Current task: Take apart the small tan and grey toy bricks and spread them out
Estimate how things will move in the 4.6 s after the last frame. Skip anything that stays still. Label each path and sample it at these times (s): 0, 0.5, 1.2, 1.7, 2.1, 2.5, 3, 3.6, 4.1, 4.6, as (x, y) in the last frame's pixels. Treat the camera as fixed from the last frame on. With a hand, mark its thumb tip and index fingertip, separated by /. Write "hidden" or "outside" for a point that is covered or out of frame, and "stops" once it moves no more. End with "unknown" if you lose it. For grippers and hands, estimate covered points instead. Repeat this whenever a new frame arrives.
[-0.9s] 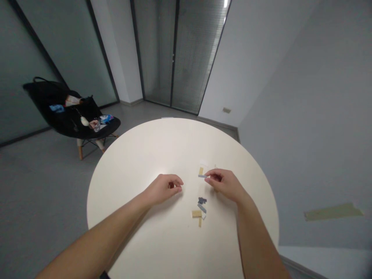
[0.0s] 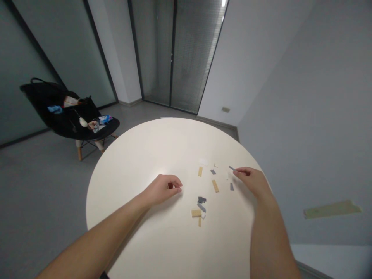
wide tan toy plate: (196, 213) (196, 213) (196, 213) (196, 212) (195, 211) (190, 193) (190, 191) (190, 189) (214, 167) (204, 178)
left hand: (180, 189)/(180, 190) (180, 190)/(180, 191) (181, 193)/(182, 194) (195, 218)/(193, 211) (194, 214)/(192, 214) (188, 196)/(189, 197) (190, 194)/(189, 195) (189, 193)/(191, 193) (186, 191)/(188, 188) (186, 191)/(187, 192)
right hand: (235, 172)/(235, 172) (236, 176)/(236, 177) (234, 178)/(235, 178) (234, 172)/(236, 177) (235, 170)/(236, 174) (224, 170)/(223, 172) (195, 185)/(195, 186) (192, 193)/(191, 190) (215, 171)/(215, 169) (205, 179)/(206, 179)

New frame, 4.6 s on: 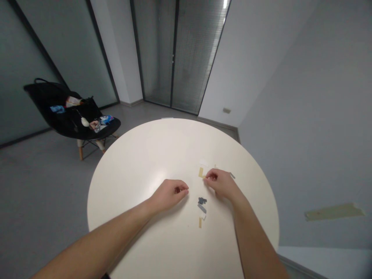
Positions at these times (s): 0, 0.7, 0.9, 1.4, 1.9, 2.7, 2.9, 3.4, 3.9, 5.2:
light grey toy plate: (202, 208) (202, 208) (202, 208) (200, 205) (200, 205) (218, 170) (210, 178) (206, 181) stops
left hand: (187, 191)/(188, 193) (187, 191)/(188, 194) (187, 191)/(188, 194) (186, 191)/(187, 194) (186, 193)/(188, 195) (186, 193)/(188, 195) (187, 193)/(188, 195) (187, 193)/(188, 196) (187, 193)/(188, 196) (205, 232)/(206, 220)
right hand: (206, 180)/(207, 180) (202, 186)/(204, 187) (205, 186)/(208, 188) (206, 209)/(209, 204) (208, 205)/(207, 203) (218, 171)/(219, 172) (212, 178)/(211, 179) (209, 181)/(207, 184) (208, 183)/(207, 185) (220, 169)/(222, 180)

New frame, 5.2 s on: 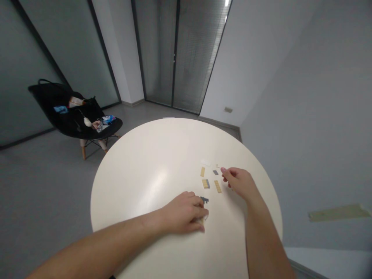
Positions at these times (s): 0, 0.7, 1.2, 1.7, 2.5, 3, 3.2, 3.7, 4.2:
small white toy brick: (206, 217) (203, 212) (192, 185) (194, 185) (196, 190) (212, 171) (230, 165) (222, 171) (222, 172)
left hand: (207, 232)/(208, 220) (205, 216)/(206, 215) (192, 185)/(194, 181) (193, 186)/(191, 180) (195, 189)/(189, 186) (196, 189)/(191, 187) (198, 200)/(194, 197) (200, 225)/(202, 218) (200, 223)/(200, 222)
right hand: (222, 169)/(224, 180) (228, 165)/(229, 175) (227, 164)/(226, 173) (197, 184)/(192, 181) (194, 195)/(195, 190) (211, 175)/(212, 171) (230, 166)/(230, 164) (224, 172)/(221, 170) (224, 173)/(221, 171)

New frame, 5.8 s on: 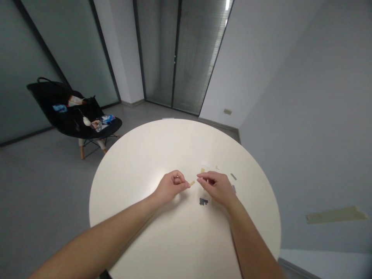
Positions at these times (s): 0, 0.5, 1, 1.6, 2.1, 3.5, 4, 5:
narrow tan toy plate: (192, 183) (193, 184) (203, 176) (224, 184) (225, 186) hidden hidden hidden
dark grey square toy brick: (202, 200) (202, 200) (202, 200) (202, 200) (202, 200) (192, 190) (193, 188) (219, 171)
left hand: (191, 185)/(183, 183) (191, 185)/(183, 182) (190, 183)/(184, 183) (190, 186)/(184, 185) (193, 200)/(191, 201) (193, 195)/(193, 190) (195, 193)/(194, 179) (192, 192)/(194, 181)
right hand: (200, 179)/(198, 177) (194, 186)/(191, 184) (205, 177)/(204, 176) (226, 185)/(227, 186) (227, 187)/(228, 188) (222, 173)/(222, 176) (195, 190)/(195, 191) (220, 174)/(220, 172)

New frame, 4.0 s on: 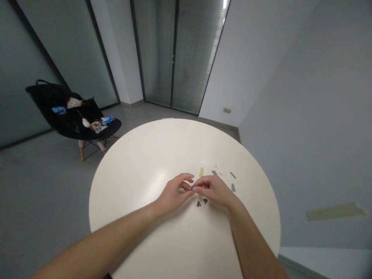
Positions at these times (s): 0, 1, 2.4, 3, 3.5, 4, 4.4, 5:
dark grey square toy brick: (192, 188) (218, 170) (232, 176) (239, 182) stops
small dark grey toy brick: (199, 204) (199, 204) (200, 208) (195, 205) (194, 190) stops
small dark grey toy brick: (205, 201) (205, 201) (205, 201) (205, 201) (205, 201) (204, 200) (204, 200) (215, 171)
left hand: (193, 192)/(193, 179) (191, 192)/(193, 181) (201, 213)/(202, 208) (195, 207)/(197, 209) (194, 192)/(196, 191) (194, 190)/(194, 189) stops
right hand: (194, 189)/(194, 191) (218, 173)/(218, 171) (233, 176)/(232, 175) (239, 183)/(239, 182) (217, 185)/(213, 185) (208, 204)/(205, 204) (207, 205)/(204, 207) (216, 171)/(215, 172)

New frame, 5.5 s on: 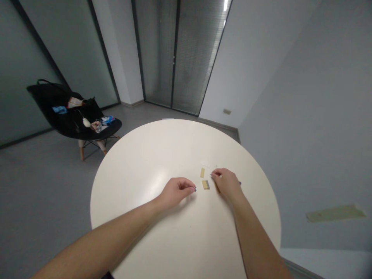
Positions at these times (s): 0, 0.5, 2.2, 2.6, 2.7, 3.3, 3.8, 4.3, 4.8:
small dark grey toy brick: (195, 189) (195, 190) (227, 163) (240, 164) (235, 165) (216, 176) (211, 179) stops
right hand: (214, 174)/(212, 176) (212, 173)/(210, 175) (230, 165)/(228, 165) (243, 165)/(242, 165) (238, 166)/(237, 166) (218, 177)/(217, 180) (213, 178)/(212, 181) (213, 177)/(213, 180) (227, 172)/(226, 175)

